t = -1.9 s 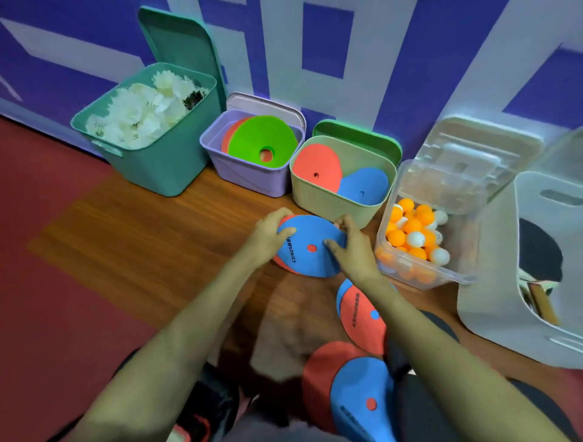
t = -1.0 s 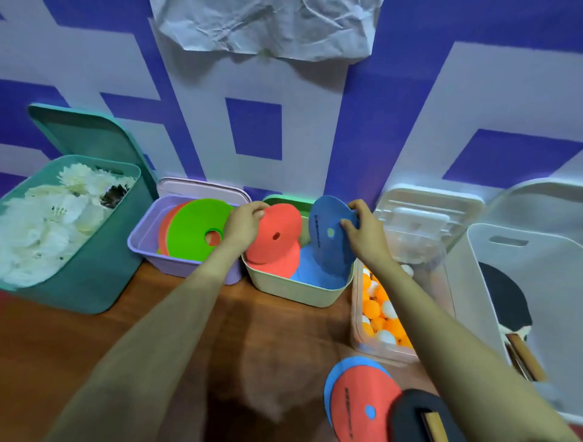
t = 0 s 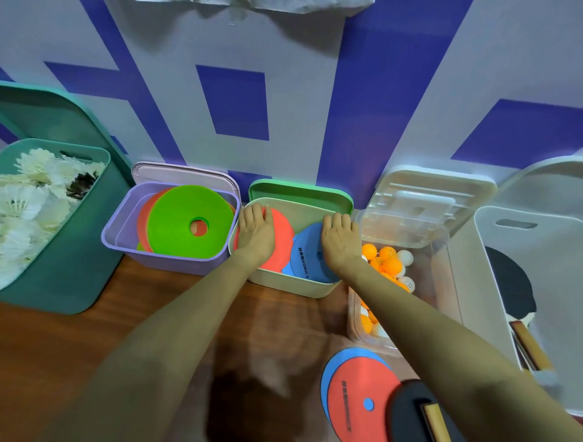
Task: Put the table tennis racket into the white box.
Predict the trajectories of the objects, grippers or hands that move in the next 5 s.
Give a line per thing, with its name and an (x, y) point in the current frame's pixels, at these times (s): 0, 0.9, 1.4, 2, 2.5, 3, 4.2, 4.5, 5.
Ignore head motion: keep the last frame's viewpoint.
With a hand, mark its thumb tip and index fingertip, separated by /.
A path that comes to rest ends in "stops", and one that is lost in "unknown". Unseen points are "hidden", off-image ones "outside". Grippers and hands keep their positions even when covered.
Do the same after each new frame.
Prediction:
blue flat disc: (312, 253) (325, 251) stops
black table tennis racket: (436, 426) (436, 426) (436, 426) outside outside outside (558, 296) (540, 257) (578, 269)
black table tennis racket: outside outside outside outside outside outside outside outside (564, 316)
left hand: (260, 228)/(263, 201) (363, 415)/(371, 391) outside/(364, 399) (430, 432)/(443, 424) outside/(400, 420) outside (531, 344)/(487, 322) (521, 297)/(483, 277) (556, 301)/(535, 294)
right hand: (330, 236)/(329, 224) outside/(445, 409) outside/(421, 399) outside outside outside outside (565, 317)/(567, 301) (579, 322)/(564, 308)

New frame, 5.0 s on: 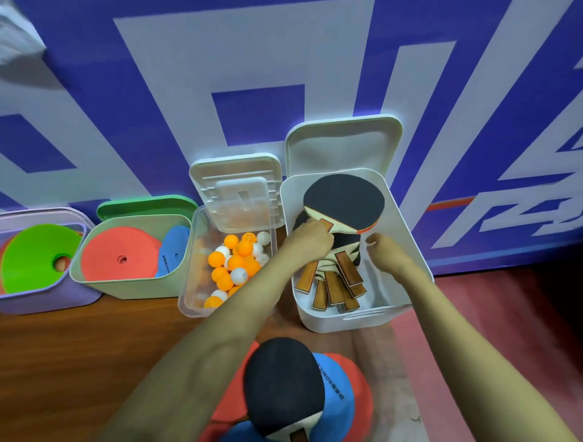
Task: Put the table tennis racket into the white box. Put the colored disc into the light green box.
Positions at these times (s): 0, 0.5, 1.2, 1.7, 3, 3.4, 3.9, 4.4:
black table tennis racket: (343, 205) (330, 224) (326, 232) (326, 232) hidden hidden hidden hidden
black table tennis racket: (283, 389) (283, 389) (283, 389) (281, 387) (305, 237) (333, 207) (333, 225) (334, 225)
left hand: (327, 234)/(321, 234) (319, 256)/(313, 245) (234, 340)/(238, 318) (250, 422)/(242, 395) (272, 234)/(261, 217) (318, 227)/(319, 211) (318, 239)/(321, 230) (215, 326)/(224, 312)
right hand: (370, 247)/(365, 240) (339, 240)/(339, 249) (290, 334)/(285, 317) (295, 428)/(304, 402) (325, 287)/(324, 252) (344, 234)/(346, 213) (345, 248)/(346, 230) (241, 336)/(239, 323)

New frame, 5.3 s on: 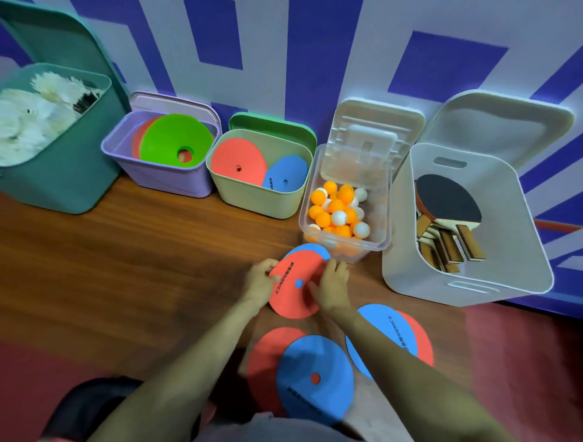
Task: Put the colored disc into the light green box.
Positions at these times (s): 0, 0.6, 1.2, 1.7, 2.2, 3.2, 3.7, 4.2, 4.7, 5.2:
red flat disc: (298, 283) (281, 260) (263, 233) (244, 157) (238, 150) (235, 159) stops
blue flat disc: (312, 248) (303, 237) (293, 224) (279, 158) (289, 155) (284, 176) stops
blue flat disc: (386, 335) (386, 335) (386, 335) (386, 335) (386, 335) (386, 335) (386, 335) (383, 343) (387, 349) (379, 341)
red flat disc: (422, 341) (422, 341) (422, 341) (422, 341) (422, 341) (422, 341) (422, 341) (422, 341) (422, 341) (419, 373)

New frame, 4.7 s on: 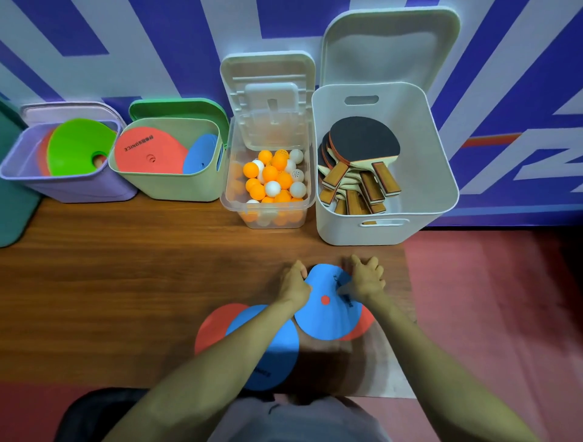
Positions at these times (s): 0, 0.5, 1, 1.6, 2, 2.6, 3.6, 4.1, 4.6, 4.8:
blue flat disc: (326, 301) (316, 296) (214, 258) (131, 149) (187, 128) (190, 155) stops
red flat disc: (363, 322) (349, 316) (181, 284) (62, 179) (92, 123) (143, 150) (137, 154) stops
blue flat disc: (271, 350) (271, 350) (271, 350) (271, 350) (271, 350) (271, 350) (271, 350) (266, 344) (250, 312) (218, 256)
red flat disc: (216, 327) (216, 327) (216, 327) (216, 327) (216, 327) (216, 327) (216, 327) (200, 320) (186, 313) (161, 258)
left hand: (303, 286)/(304, 277) (301, 280)/(297, 270) (202, 259)/(205, 249) (94, 160)/(92, 143) (95, 118)/(98, 108) (135, 135)/(149, 127) (184, 253)/(191, 245) unknown
right hand: (340, 293)/(348, 268) (335, 282)/(345, 270) (238, 249)/(238, 247) (144, 117)/(145, 106) (189, 107)/(189, 98) (198, 133)/(187, 127) (208, 244)/(205, 229) (262, 336)/(263, 294) (251, 290)/(252, 275) (231, 245)/(233, 238)

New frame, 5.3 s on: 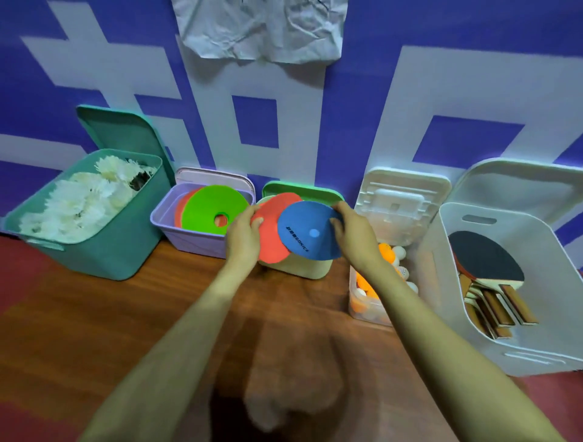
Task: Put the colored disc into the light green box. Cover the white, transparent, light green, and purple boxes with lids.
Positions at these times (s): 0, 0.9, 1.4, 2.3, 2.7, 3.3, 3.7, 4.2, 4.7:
white box lid: (519, 187) (519, 187) (519, 187) (519, 187) (519, 187) (500, 190) (501, 190) (518, 181) (549, 170)
left hand: (259, 218)/(259, 208) (268, 209)/(279, 198) (269, 217)/(272, 199) (402, 239)/(408, 234) (470, 232)/(466, 219) (435, 223)/(438, 214) (437, 225)/(441, 209) (449, 213)/(449, 200) (511, 139)/(521, 139)
right hand: (334, 218)/(330, 209) (321, 221)/(321, 221) (313, 238)/(317, 231) (435, 237)/(434, 226) (534, 212)/(540, 189) (544, 183)/(541, 165) (539, 178)/(539, 162) (559, 154)/(562, 136) outside

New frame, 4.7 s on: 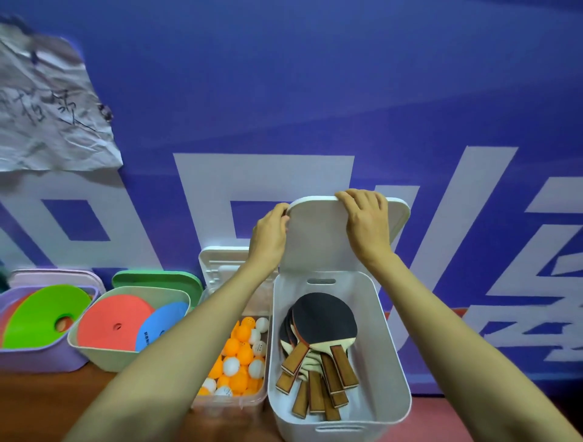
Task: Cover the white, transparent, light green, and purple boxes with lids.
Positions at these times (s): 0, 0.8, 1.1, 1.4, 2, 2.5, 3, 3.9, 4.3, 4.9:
white box lid: (339, 233) (329, 296) (338, 332) (333, 330) (330, 334) (333, 334) (333, 340) (330, 345) (330, 353) (335, 350)
left hand: (280, 217)/(291, 215) (270, 314)/(285, 300) (263, 363)/(276, 355) (271, 356)/(277, 349) (282, 374)/(276, 347) (283, 339)/(277, 315) (286, 335)/(280, 312) (295, 290)/(285, 276) (285, 276)/(277, 274) (305, 309)/(298, 295)
right hand: (353, 209)/(342, 194) (334, 339)/(329, 315) (361, 332)/(374, 308) (360, 348)/(388, 323) (360, 344)/(380, 324) (360, 331)/(378, 313) (367, 338)/(385, 322) (347, 297)/(360, 291) (335, 288)/(349, 279) (323, 300)/(334, 284)

